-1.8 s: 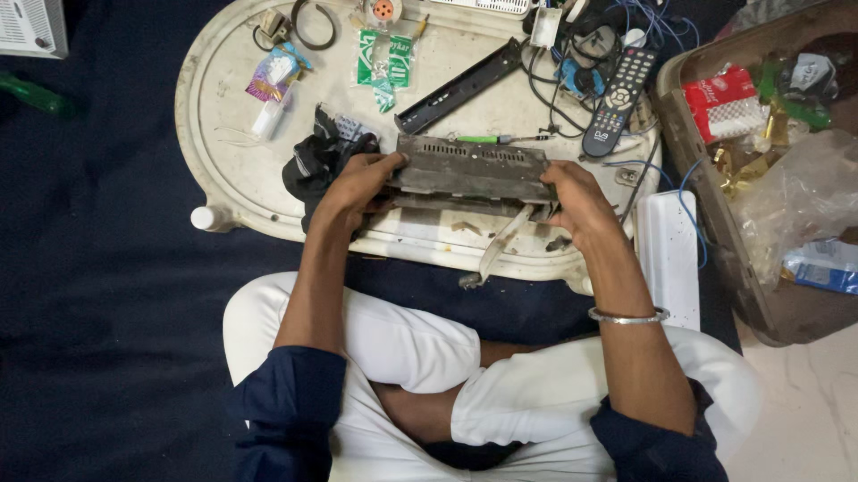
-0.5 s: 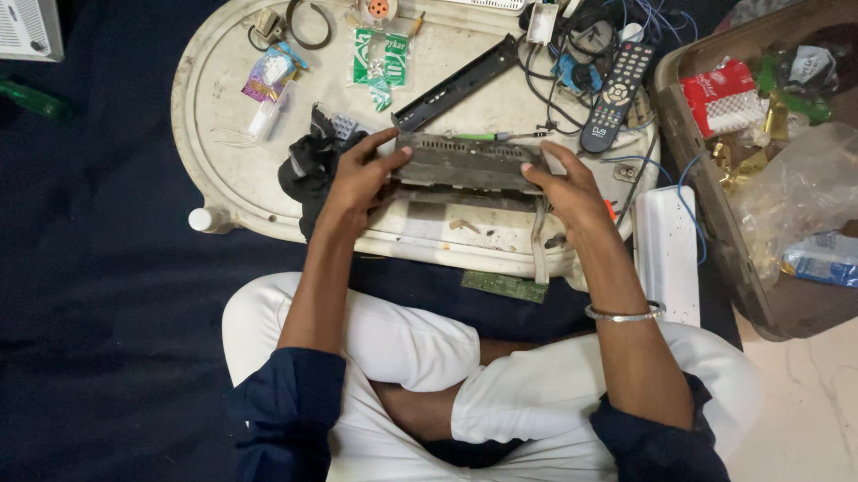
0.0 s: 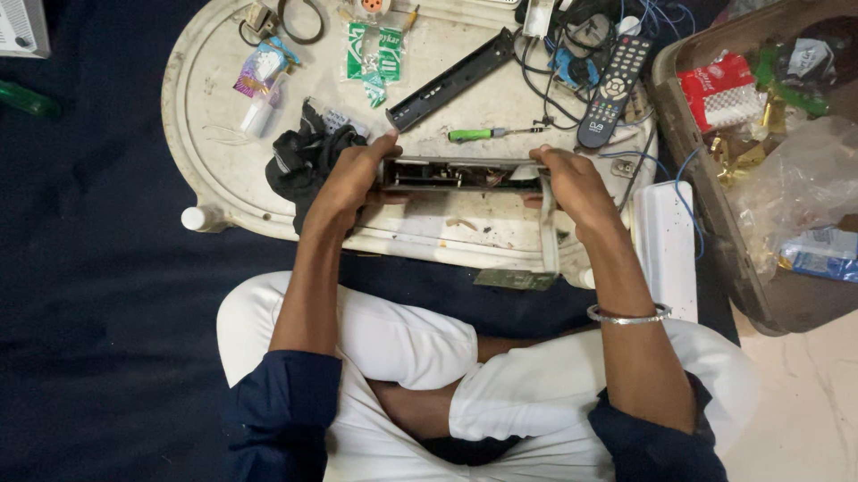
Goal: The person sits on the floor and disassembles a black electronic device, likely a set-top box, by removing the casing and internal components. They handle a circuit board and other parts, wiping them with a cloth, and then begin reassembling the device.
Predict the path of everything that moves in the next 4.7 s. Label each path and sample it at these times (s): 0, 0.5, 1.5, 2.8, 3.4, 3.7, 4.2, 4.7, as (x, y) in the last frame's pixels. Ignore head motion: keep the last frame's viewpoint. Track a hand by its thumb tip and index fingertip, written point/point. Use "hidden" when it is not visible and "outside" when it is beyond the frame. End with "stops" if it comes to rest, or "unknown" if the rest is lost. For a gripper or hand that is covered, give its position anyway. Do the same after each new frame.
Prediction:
dusty metal set-top box casing: (463, 174) (468, 152) (456, 167) (462, 165) (466, 172) (468, 177) (471, 170) (484, 162)
narrow green and orange circuit board with ribbon cable: (513, 278) (516, 215) (527, 166) (567, 131) (571, 110) (560, 105) (583, 160) (627, 176)
left hand: (388, 134)/(399, 158) (422, 162)/(412, 137) (398, 132)/(396, 158) (399, 134)/(404, 159) (399, 144)/(416, 162) (400, 148)/(409, 156) (432, 173)/(408, 153) (432, 183)/(405, 168)
right hand: (543, 144)/(526, 154) (515, 152)/(531, 140) (546, 134)/(541, 142) (544, 142)/(552, 172) (532, 151)/(546, 142) (532, 153)/(541, 143) (549, 130)/(551, 143) (594, 115)/(546, 123)

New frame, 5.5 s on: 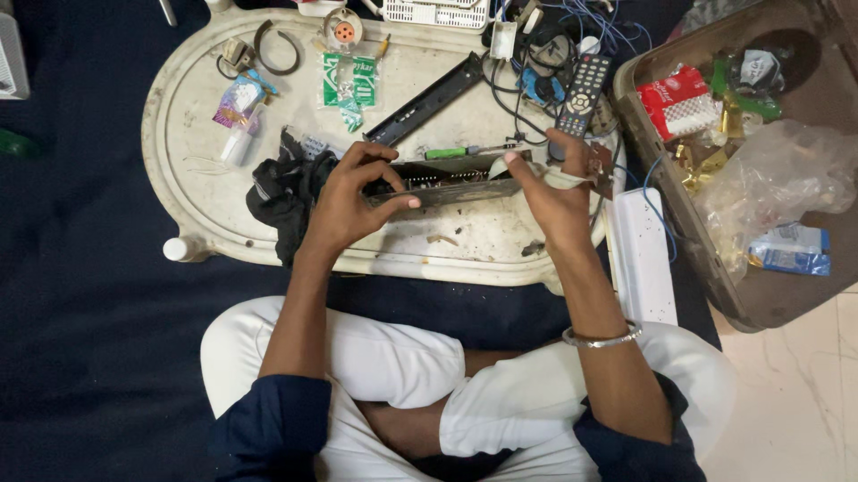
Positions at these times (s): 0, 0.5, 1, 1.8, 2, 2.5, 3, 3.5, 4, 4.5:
dusty metal set-top box casing: (453, 178) (453, 180) (452, 178) (449, 181) (445, 183) (437, 183) (434, 163) stops
narrow green and orange circuit board with ribbon cable: (599, 170) (589, 199) (593, 195) (580, 203) (588, 186) (543, 202) (530, 218) (491, 157) (483, 151) (427, 183)
left hand: (416, 204)/(397, 188) (405, 184)/(409, 168) (404, 191)/(408, 180) (408, 185)/(409, 174) (409, 183)/(408, 170) (407, 183)/(400, 170) (458, 222)/(454, 182) (434, 174)/(430, 158) (421, 168)/(417, 149) (400, 157)/(391, 113)
right hand: (508, 154)/(546, 129) (499, 173)/(534, 127) (507, 181)/(526, 142) (498, 174)/(519, 151) (499, 175)/(559, 127) (454, 250)/(479, 124) (472, 188)/(461, 142) (468, 186)/(498, 123) (505, 156)/(508, 120) (459, 225)/(447, 210)

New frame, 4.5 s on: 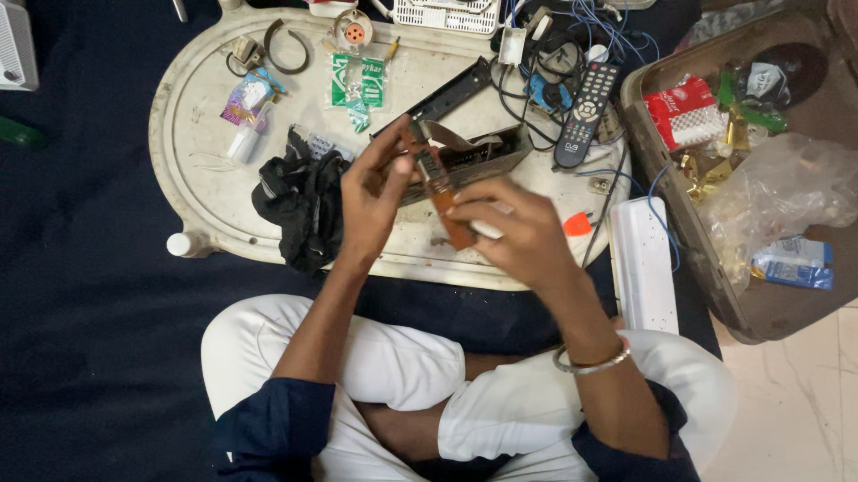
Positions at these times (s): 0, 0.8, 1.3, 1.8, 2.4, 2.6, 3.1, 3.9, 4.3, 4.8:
narrow green and orange circuit board with ribbon cable: (437, 185) (479, 174) (448, 154) (439, 122) (463, 166) (464, 161) (425, 120) (403, 127) (406, 130) (422, 144)
long black plastic front panel: (437, 104) (437, 104) (437, 104) (437, 104) (437, 104) (437, 104) (437, 104) (437, 117) (450, 123) (519, 53)
left hand: (411, 158)/(404, 115) (463, 202)/(472, 180) (416, 162)/(420, 168) (431, 174)/(423, 122) (404, 176)/(428, 148) (409, 179)/(424, 149) (411, 176)/(397, 157) (403, 185)/(384, 153) (405, 187)/(379, 145) (409, 183)/(396, 158)
right hand: (468, 227)/(457, 212) (497, 182)/(489, 168) (493, 190)/(499, 185) (471, 181)/(467, 164) (484, 195)/(494, 167) (489, 199)/(495, 161) (487, 129)/(492, 108) (442, 152)/(413, 116) (450, 136)/(449, 121) (506, 61)/(519, 50)

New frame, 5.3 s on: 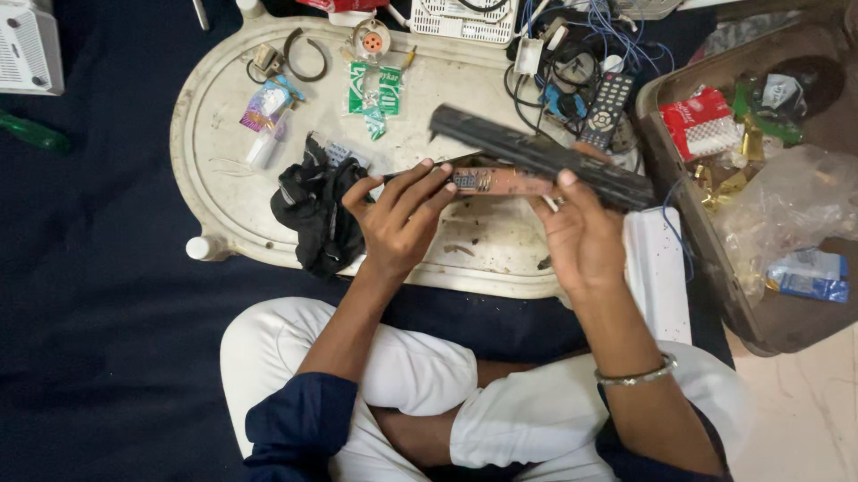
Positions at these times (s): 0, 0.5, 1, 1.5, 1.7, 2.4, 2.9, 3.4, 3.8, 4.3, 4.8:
narrow green and orange circuit board with ribbon cable: (493, 181) (484, 185) (486, 174) (482, 173) (476, 153) (480, 182) (485, 177) (485, 177) (485, 184) hidden hidden
long black plastic front panel: (542, 157) (518, 165) (521, 157) (526, 151) (509, 174) (497, 162) (491, 150) (486, 121) (468, 158) (459, 166) (455, 167)
left hand: (438, 191)/(450, 187) (439, 196)/(452, 186) (460, 183)/(467, 180) (453, 170)/(464, 168) (457, 173)/(469, 165) (446, 166)/(454, 155) (459, 176)/(468, 164) (457, 176)/(466, 158) (456, 177)/(463, 161) (455, 181)/(466, 161) (454, 183)/(466, 174)
right hand: (563, 176)/(576, 142) (538, 193)/(550, 157) (536, 192)/(555, 156) (543, 190)/(566, 153) (533, 199)/(549, 156) (526, 194)/(567, 164) (535, 184)/(541, 164) (554, 171)/(545, 159) (515, 197)/(530, 155) (505, 213)/(524, 164) (504, 211)/(519, 167)

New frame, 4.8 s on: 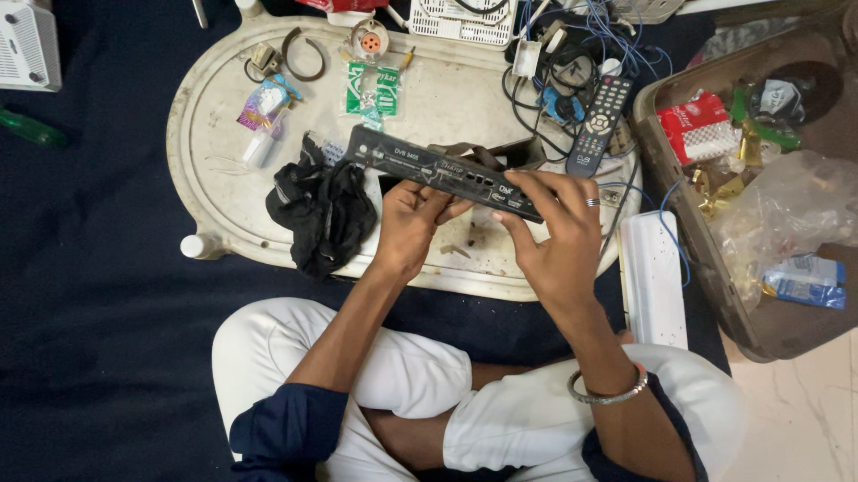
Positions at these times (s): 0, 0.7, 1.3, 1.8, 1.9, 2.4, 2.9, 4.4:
narrow green and orange circuit board with ribbon cable: hidden hidden hidden (477, 192) (481, 196) (488, 194) (489, 187) (448, 229)
long black plastic front panel: (445, 173) (448, 174) (449, 170) (449, 146) (450, 150) (471, 162) (484, 150) (424, 154)
left hand: (447, 186)/(459, 178) (450, 186)/(459, 164) (446, 184)/(461, 172) (452, 183)/(447, 184) (456, 180)/(429, 177) (447, 176)/(428, 166) (440, 176)/(441, 155) (436, 176)/(436, 163)
right hand: (496, 216)/(512, 173) (500, 218)/(510, 177) (499, 216)/(513, 171) (518, 194)/(496, 187) (523, 191)/(496, 198) (534, 189)/(508, 205) (550, 179)/(529, 191) (507, 260)/(496, 237)

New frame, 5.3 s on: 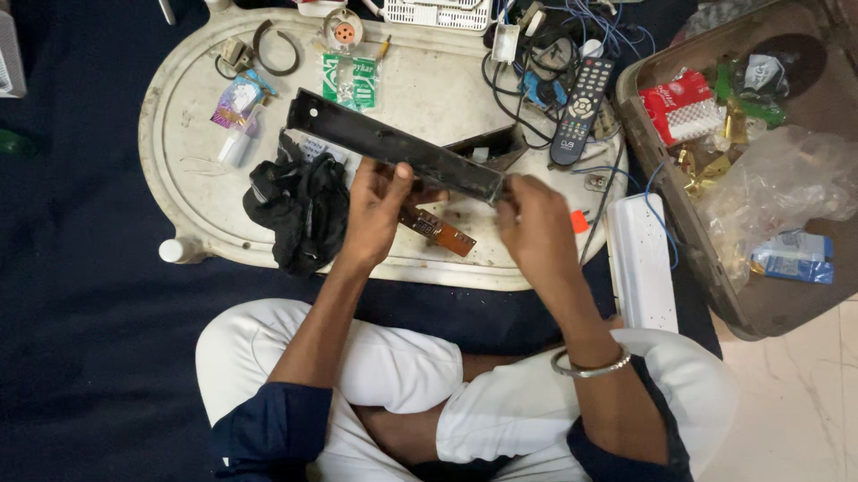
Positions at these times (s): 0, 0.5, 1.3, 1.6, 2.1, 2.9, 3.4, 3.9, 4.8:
narrow green and orange circuit board with ribbon cable: (430, 226) (430, 227) (429, 228) (431, 229) (433, 230) (439, 232) (442, 233) (445, 234) (449, 237)
long black plastic front panel: (395, 146) (396, 149) (396, 149) (403, 150) (400, 152) (416, 161) stops
left hand: (403, 165)/(408, 150) (410, 170)/(407, 153) (409, 170)/(408, 147) (420, 174)/(418, 154) (414, 171)/(413, 151) (436, 189)/(426, 173) stops
right hand: (503, 205)/(507, 196) (501, 177)/(505, 164) (489, 190)/(493, 172) (484, 200)/(486, 185) (502, 185)/(501, 166) (493, 198)/(495, 185) (494, 194)/(494, 183) (494, 196)/(495, 184) (493, 198)/(496, 189)

